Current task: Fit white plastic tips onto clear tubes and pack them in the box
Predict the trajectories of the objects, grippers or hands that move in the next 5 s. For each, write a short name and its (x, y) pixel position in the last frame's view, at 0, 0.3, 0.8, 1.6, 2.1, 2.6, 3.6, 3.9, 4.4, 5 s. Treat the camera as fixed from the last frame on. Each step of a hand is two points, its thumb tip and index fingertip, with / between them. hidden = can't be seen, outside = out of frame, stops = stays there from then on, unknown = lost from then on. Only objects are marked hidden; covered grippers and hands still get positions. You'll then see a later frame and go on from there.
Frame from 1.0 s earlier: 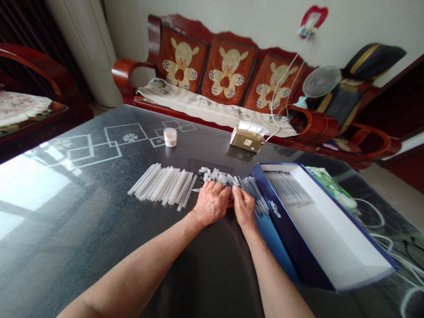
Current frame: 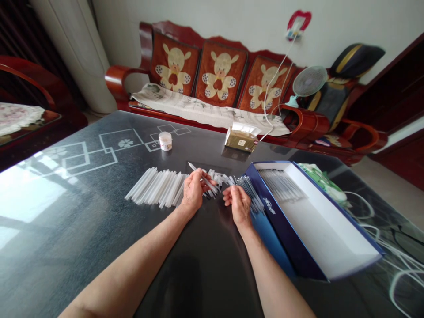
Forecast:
clear plastic pen tube: (202, 178) (198, 171) (215, 184) (221, 192) (214, 190) (212, 190) (215, 191) (215, 190) (218, 186) (274, 174)
translucent white pen cap: hidden hidden (230, 178) (235, 186) (229, 187) (227, 187) (230, 188) (232, 187) (248, 175) (266, 162)
left hand: (202, 168)/(205, 175) (202, 169)/(206, 168) (219, 184)/(223, 179) (225, 193)/(229, 185) (223, 194)/(225, 188) (222, 193)/(221, 197) (223, 195)/(225, 193) (224, 194)/(224, 189) (209, 184)/(216, 178) (210, 182)/(214, 174)
right hand: (233, 186)/(227, 192) (237, 184)/(236, 181) (233, 176)/(230, 178) (240, 184)/(240, 183) (233, 186)/(233, 184) (231, 186)/(230, 183) (234, 186)/(232, 183) (231, 187)/(229, 183) (232, 189)/(235, 189) (276, 180)/(272, 177)

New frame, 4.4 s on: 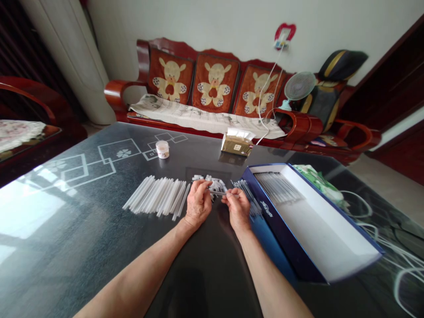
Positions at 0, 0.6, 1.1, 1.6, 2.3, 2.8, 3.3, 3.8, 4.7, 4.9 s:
clear plastic pen tube: (214, 191) (268, 176) (286, 183) hidden hidden hidden hidden hidden hidden hidden
clear plastic pen tube: (184, 200) (184, 200) (184, 200) (184, 200) (187, 202) (189, 204) (197, 210) (213, 203) (202, 203) (201, 203)
translucent white pen cap: (243, 179) (260, 165) hidden hidden hidden hidden hidden hidden hidden hidden
left hand: (205, 190)/(212, 184) (206, 188)/(209, 180) (204, 186)/(208, 181) (211, 195)/(215, 189) (190, 201)/(192, 202) (186, 205)/(191, 206) (193, 208)/(197, 212) (218, 207)/(219, 203) (218, 202)/(221, 196) (220, 202)/(221, 198)
right hand: (227, 193)/(231, 193) (270, 182)/(266, 180) (294, 186)/(290, 187) (249, 192)/(245, 185) (226, 213)/(219, 209) (226, 213)/(220, 209) (226, 213)/(220, 209) (229, 211)/(222, 209) (238, 194)/(238, 198) (239, 194)/(238, 197)

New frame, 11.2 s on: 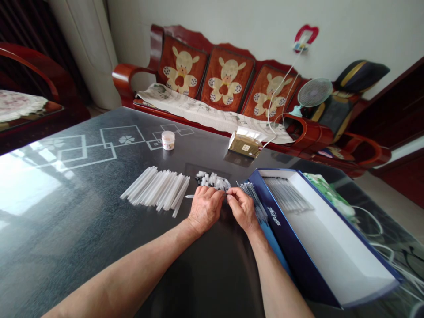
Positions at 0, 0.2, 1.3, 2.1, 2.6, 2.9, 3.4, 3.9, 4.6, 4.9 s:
clear plastic pen tube: (206, 195) (206, 195) (207, 196) (219, 182) (213, 179) (221, 181) (223, 190) (222, 196) (222, 194) (219, 194)
translucent white pen cap: hidden hidden hidden hidden hidden (236, 197) (242, 188) (239, 188) (236, 187) (232, 189)
left hand: (223, 196)/(223, 194) (223, 198)/(224, 196) (224, 198)/(225, 197) (226, 199)/(229, 191) (216, 187)/(218, 192) (217, 191)/(220, 181) (222, 195)/(224, 187) (225, 200)/(227, 193) (224, 198)/(224, 197) (223, 198)/(223, 199)
right hand: (229, 195)/(227, 195) (229, 193)/(228, 202) (230, 193)/(230, 205) (239, 187)/(233, 194) (225, 198)/(222, 199) (235, 193)/(235, 189) (241, 189)/(242, 183) (245, 184)/(246, 182) (239, 184)/(237, 180) (236, 185)/(235, 182)

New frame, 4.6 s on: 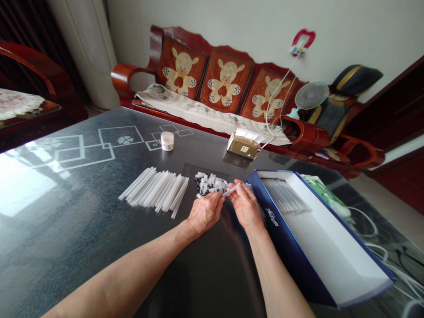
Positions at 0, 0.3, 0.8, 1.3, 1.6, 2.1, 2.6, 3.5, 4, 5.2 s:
clear plastic pen tube: (221, 195) (217, 195) (215, 195) (215, 195) (222, 186) (314, 183) (299, 187) hidden hidden hidden
clear plastic pen tube: (180, 198) (180, 198) (180, 198) (180, 198) (180, 198) (180, 198) (180, 198) (180, 198) (179, 201) (211, 222)
translucent white pen cap: (235, 188) (231, 190) (229, 192) (229, 191) (232, 180) (330, 173) hidden hidden hidden hidden
left hand: (223, 199)/(223, 198) (222, 199)/(221, 200) (220, 200)/(218, 202) (219, 200)/(220, 196) (219, 197)/(219, 183) (221, 199)/(223, 187) (220, 199)/(225, 190) (216, 202)/(221, 191) (186, 187)/(180, 186) (203, 214)/(212, 206)
right hand: (238, 185)/(236, 181) (235, 186)/(234, 183) (233, 187)/(233, 184) (236, 186)/(234, 184) (226, 188)/(226, 182) (316, 177)/(320, 174) (307, 190)/(307, 189) (242, 209)/(237, 205) (230, 216)/(225, 212) (230, 217)/(225, 212)

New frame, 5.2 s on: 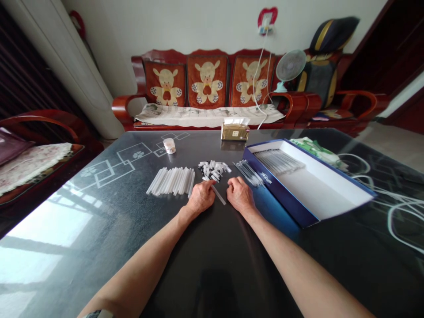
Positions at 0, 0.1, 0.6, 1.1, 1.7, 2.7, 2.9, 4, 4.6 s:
clear plastic pen tube: (217, 193) (218, 193) (224, 202) (217, 179) (209, 181) (210, 183) (209, 183) (209, 181) (205, 177)
thin pen refill: hidden hidden hidden hidden (241, 163) (239, 162) (234, 166) (227, 172) hidden
left hand: (210, 190)/(216, 183) (211, 190)/(216, 184) (221, 198)/(222, 200) (222, 177)/(220, 177) (218, 175)/(219, 171) (223, 177)/(223, 174) (223, 177)/(222, 175) (220, 177)/(223, 168) (211, 169)/(212, 165)
right hand: (232, 187)/(228, 185) (232, 187)/(228, 185) (232, 187)/(228, 185) (238, 165)/(234, 164) (236, 158)/(235, 159) (229, 167)/(230, 166) (228, 169)/(227, 170) (238, 162)/(240, 163) (226, 178)/(217, 172)

